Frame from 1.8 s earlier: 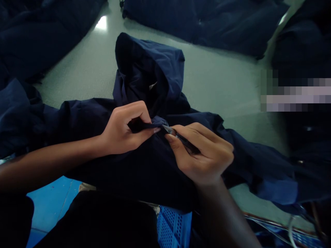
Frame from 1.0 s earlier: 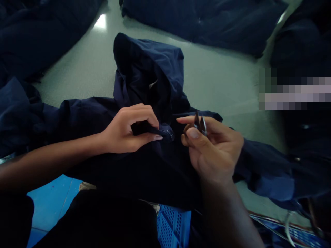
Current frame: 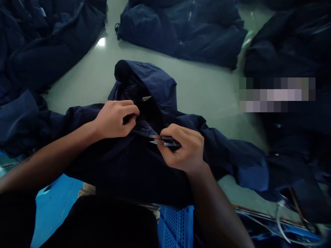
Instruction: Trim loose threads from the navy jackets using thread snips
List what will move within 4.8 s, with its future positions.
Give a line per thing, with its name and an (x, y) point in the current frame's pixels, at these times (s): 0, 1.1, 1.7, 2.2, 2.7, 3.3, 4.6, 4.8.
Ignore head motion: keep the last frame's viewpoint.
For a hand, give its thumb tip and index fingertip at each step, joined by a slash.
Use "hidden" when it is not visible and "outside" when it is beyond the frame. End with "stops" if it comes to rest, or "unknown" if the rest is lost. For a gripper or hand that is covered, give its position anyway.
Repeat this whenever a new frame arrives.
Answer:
navy hooded jacket: (142, 152) (146, 158) (141, 158) (136, 148) (143, 153) (149, 151) (146, 156) (145, 159)
thread snips: (165, 141) (167, 136) (164, 132) (153, 169) (152, 203) (164, 212) (174, 229) (200, 238)
left hand: (136, 117)/(139, 119) (157, 141)/(141, 141) (143, 102)/(124, 113) (109, 68)/(100, 91) (121, 83)/(116, 78) (141, 186)/(144, 182) (147, 215)/(154, 217) (138, 227)/(150, 241)
right hand: (158, 139)/(161, 142) (148, 137)/(156, 135) (151, 135)/(156, 144) (139, 166)/(149, 181) (144, 197)/(140, 203) (154, 203)/(148, 211) (158, 208)/(166, 215) (180, 212)/(177, 215)

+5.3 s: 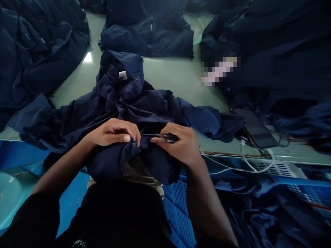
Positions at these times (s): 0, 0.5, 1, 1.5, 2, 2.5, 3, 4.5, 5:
thread snips: (167, 137) (149, 150) (149, 158) (135, 163) (149, 146) (169, 134) (146, 161) hidden (201, 157)
left hand: (132, 140)/(135, 144) (138, 137)/(142, 138) (131, 123)/(134, 128) (117, 104)/(124, 111) (113, 112)/(118, 121) (120, 115)/(120, 125) (119, 112)/(122, 121) (109, 100)/(115, 102) (127, 129)/(122, 127)
right hand: (153, 138)/(163, 141) (138, 145)/(140, 146) (140, 153)/(145, 165) (125, 160)/(138, 157) (143, 142)/(142, 141) (165, 128)/(168, 132) (137, 151)/(137, 148) unknown

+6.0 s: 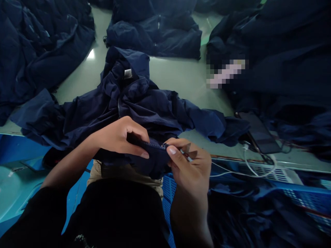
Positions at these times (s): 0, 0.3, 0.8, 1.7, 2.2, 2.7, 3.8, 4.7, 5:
navy hooded jacket: (139, 116) (138, 114) (139, 117) (139, 118) (139, 117) (140, 113) (142, 117) (141, 109) (142, 110)
thread snips: (186, 154) (195, 151) (200, 149) (200, 146) (223, 145) (200, 159) (221, 135) (220, 139) (218, 140)
left hand: (150, 158)/(145, 152) (140, 154)/(135, 147) (128, 140)/(126, 136) (129, 131)/(127, 128) (128, 138)/(131, 136) (142, 141)/(149, 143) (133, 128)/(138, 123) (151, 138)/(153, 138) (151, 140)/(154, 138)
right hand: (167, 145)/(164, 147) (174, 144)/(171, 147) (179, 143)/(176, 145) (178, 147)/(172, 148) (216, 142)/(203, 146) (175, 142)/(180, 128) (198, 132)/(199, 133) (199, 136)/(200, 142) (197, 137)/(198, 144)

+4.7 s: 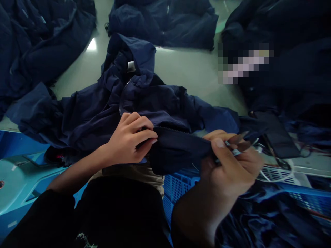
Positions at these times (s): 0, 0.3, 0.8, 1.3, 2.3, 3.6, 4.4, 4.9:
navy hooded jacket: (145, 107) (146, 107) (146, 108) (147, 110) (144, 120) (141, 118) (143, 114) (146, 111)
thread snips: (238, 145) (236, 146) (236, 147) (237, 147) (242, 139) hidden hidden (168, 72)
left hand: (155, 139)/(157, 139) (155, 141)/(158, 138) (155, 141)/(157, 143) (143, 143)/(140, 149) (136, 119)/(137, 119) (124, 107)/(132, 89) (130, 104)/(123, 109) (132, 115)/(126, 101)
right hand: (211, 139)/(212, 146) (209, 140)/(210, 148) (208, 143)/(211, 150) (211, 140)/(213, 148) (222, 124)/(225, 124) unknown

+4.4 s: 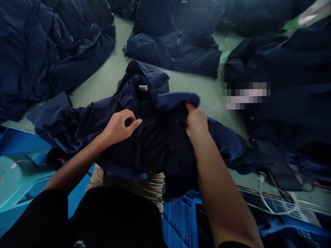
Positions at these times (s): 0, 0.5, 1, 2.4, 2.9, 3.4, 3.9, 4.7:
navy hooded jacket: (153, 131) (153, 127) (151, 125) (166, 94) (158, 103) (161, 106) (162, 104) (161, 103)
thread snips: hidden (178, 95) (160, 116) (161, 117) (166, 122) (161, 133) (171, 113) (162, 118)
left hand: (141, 120)/(133, 123) (140, 129)/(135, 114) (144, 114)/(146, 98) (140, 135)/(138, 136) (127, 133)/(127, 137) (150, 152)/(150, 149) (145, 149)/(146, 137) (150, 152)/(149, 148)

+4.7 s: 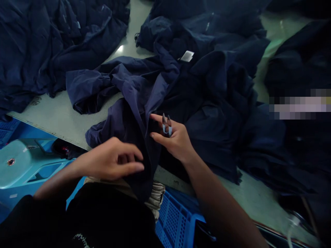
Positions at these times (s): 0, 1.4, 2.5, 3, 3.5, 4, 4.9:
navy hooded jacket: (168, 107) (163, 108) (174, 103) stops
thread snips: (167, 125) (165, 131) (176, 118) (172, 123) (183, 116) (177, 117) (172, 126)
left hand: (143, 166)/(145, 159) (147, 86)/(143, 88) (158, 135)/(153, 137) (159, 93)/(153, 99) (153, 118)/(154, 117) (150, 125)/(147, 124) (156, 122)/(155, 122)
right hand: (150, 134)/(148, 116) (154, 132)/(157, 130) (157, 121)/(163, 124) (156, 126)/(161, 127) (167, 114)/(170, 122) (163, 116)/(167, 124) (159, 125)/(158, 110)

